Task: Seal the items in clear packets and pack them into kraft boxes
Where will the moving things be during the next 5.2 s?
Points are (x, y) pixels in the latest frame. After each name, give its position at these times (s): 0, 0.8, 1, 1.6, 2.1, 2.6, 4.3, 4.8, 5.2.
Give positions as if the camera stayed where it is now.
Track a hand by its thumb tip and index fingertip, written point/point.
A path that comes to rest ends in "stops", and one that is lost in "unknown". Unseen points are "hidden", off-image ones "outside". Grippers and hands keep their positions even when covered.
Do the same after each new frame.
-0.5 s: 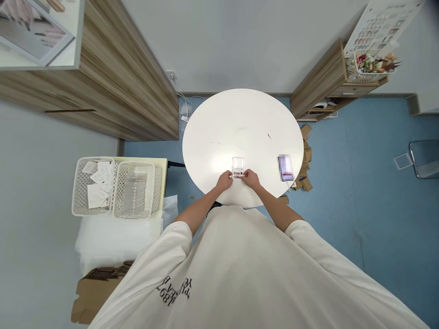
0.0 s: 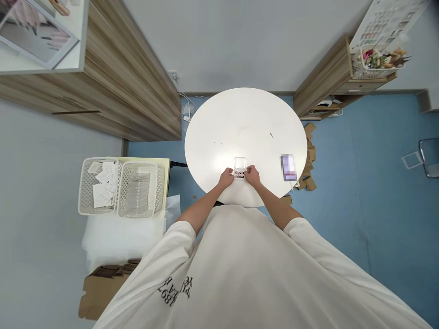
small clear plastic case of press-on nails: (239, 171) (238, 169) (237, 170) (236, 169) (232, 170) (211, 165) stops
left hand: (233, 177)/(234, 171) (233, 171)/(234, 164) (231, 176)/(233, 169) (233, 191)/(238, 181) (227, 190)/(232, 180) (207, 186)/(211, 175) (202, 238)/(198, 224) (166, 252)/(163, 240) (158, 257)/(158, 244)
right hand: (245, 173)/(247, 169) (246, 163)/(244, 162) (245, 168)/(243, 166) (242, 186)/(240, 174) (237, 187)/(235, 175) (214, 185)/(213, 170) (222, 225)/(219, 216) (185, 242)/(184, 234) (167, 250)/(167, 241)

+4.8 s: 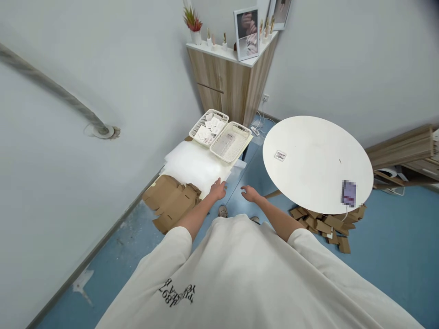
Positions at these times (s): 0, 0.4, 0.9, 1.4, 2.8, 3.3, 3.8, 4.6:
translucent white wrapping sheet: hidden (198, 166) (196, 166) (213, 171) (296, 166) (303, 162) stops
left hand: (225, 191)/(225, 183) (215, 192)/(217, 185) (215, 190)/(218, 180) (222, 187)/(224, 180) (290, 181)/(290, 179) (300, 177)/(297, 171) (297, 169)/(299, 167) (289, 174)/(292, 171)
right hand: (243, 193)/(241, 188) (225, 191)/(225, 187) (217, 179)/(217, 176) (239, 178)/(237, 174) (324, 166)/(321, 160) (313, 178)/(309, 174) (301, 182)/(299, 177) (311, 175)/(311, 170)

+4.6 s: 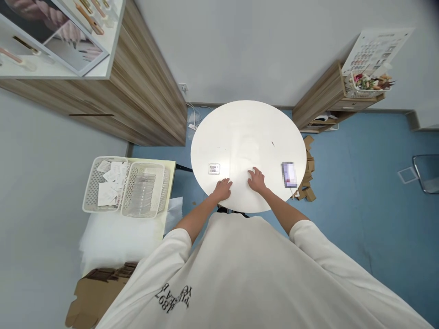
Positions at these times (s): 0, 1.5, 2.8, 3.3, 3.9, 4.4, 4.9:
small clear plastic case of press-on nails: (214, 169) (245, 179) (245, 176) (248, 177) (244, 187) (245, 184) (244, 181)
translucent white wrapping sheet: (240, 166) (247, 170) (245, 166) (249, 166) (244, 174) stops
left hand: (228, 191)/(232, 183) (246, 185)/(249, 178) (243, 192)/(250, 188) (242, 184)/(247, 179) (241, 194)/(244, 187) (242, 186)/(243, 186) (239, 188)/(244, 176)
right hand: (250, 180)/(249, 171) (257, 194)/(253, 193) (255, 179)/(254, 181) (257, 181)/(254, 176) (251, 193)/(246, 191) (250, 186)/(248, 185) (248, 179)/(247, 178)

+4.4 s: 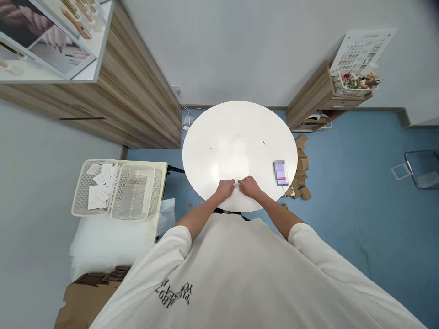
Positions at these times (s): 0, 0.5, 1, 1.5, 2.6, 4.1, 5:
left hand: (232, 186)/(234, 185) (230, 188)/(235, 176) (231, 188)/(234, 177) (233, 192)/(234, 187) (234, 190)/(237, 182) (232, 193)/(238, 184) (227, 192)/(235, 185)
right hand: (240, 186)/(239, 185) (240, 179)/(239, 178) (238, 186)/(238, 177) (241, 192)/(237, 187) (242, 192)/(238, 184) (245, 181)/(252, 178) (240, 182)/(237, 177)

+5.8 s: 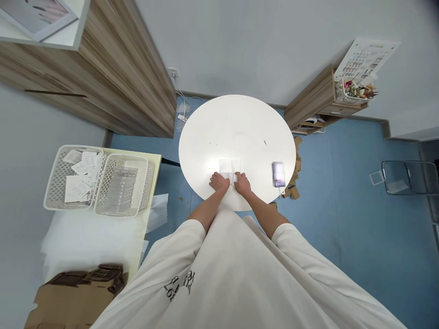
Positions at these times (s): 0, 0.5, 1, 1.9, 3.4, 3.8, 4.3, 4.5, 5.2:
small clear plastic case of press-on nails: (232, 177) (232, 176) (234, 180) (233, 185) (228, 170) (207, 160) (203, 159) stops
translucent white wrapping sheet: (230, 171) (233, 170) (234, 171) (233, 177) (228, 169) (207, 160) (203, 159) stops
left hand: (226, 179)/(219, 174) (230, 180)/(228, 176) (232, 181)/(236, 178) (233, 191)/(235, 182) (224, 188)/(227, 175) (201, 177)/(204, 163) (198, 175)/(201, 160) (201, 177)/(204, 161) (230, 219)/(229, 204)
right hand: (236, 183)/(236, 175) (236, 183)/(236, 175) (239, 186)/(236, 178) (240, 191)/(235, 186) (228, 182)/(229, 173) (205, 172)/(206, 162) (205, 174)/(209, 162) (213, 178)/(216, 168) (238, 213)/(237, 204)

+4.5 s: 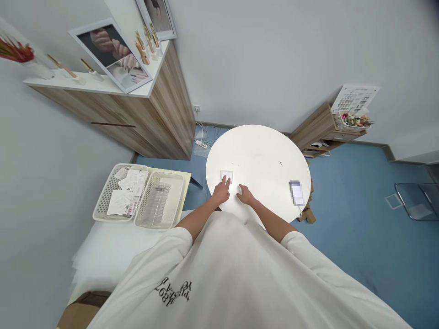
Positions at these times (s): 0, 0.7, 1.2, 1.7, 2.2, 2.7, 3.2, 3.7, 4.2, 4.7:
flat kraft box blank: (78, 316) (78, 316) (78, 316) (78, 316) (107, 313) (108, 311) (92, 326) (94, 304) (190, 218) (254, 200)
left hand: (228, 193)/(230, 178) (258, 234)/(255, 219) (226, 265)/(220, 249) outside outside outside outside outside (190, 306)/(193, 283) (253, 241)/(260, 225)
right hand: (238, 194)/(240, 185) (265, 228)/(262, 219) (232, 248)/(227, 239) (168, 318)/(163, 309) outside outside outside outside (216, 251)/(206, 238) (274, 224)/(267, 213)

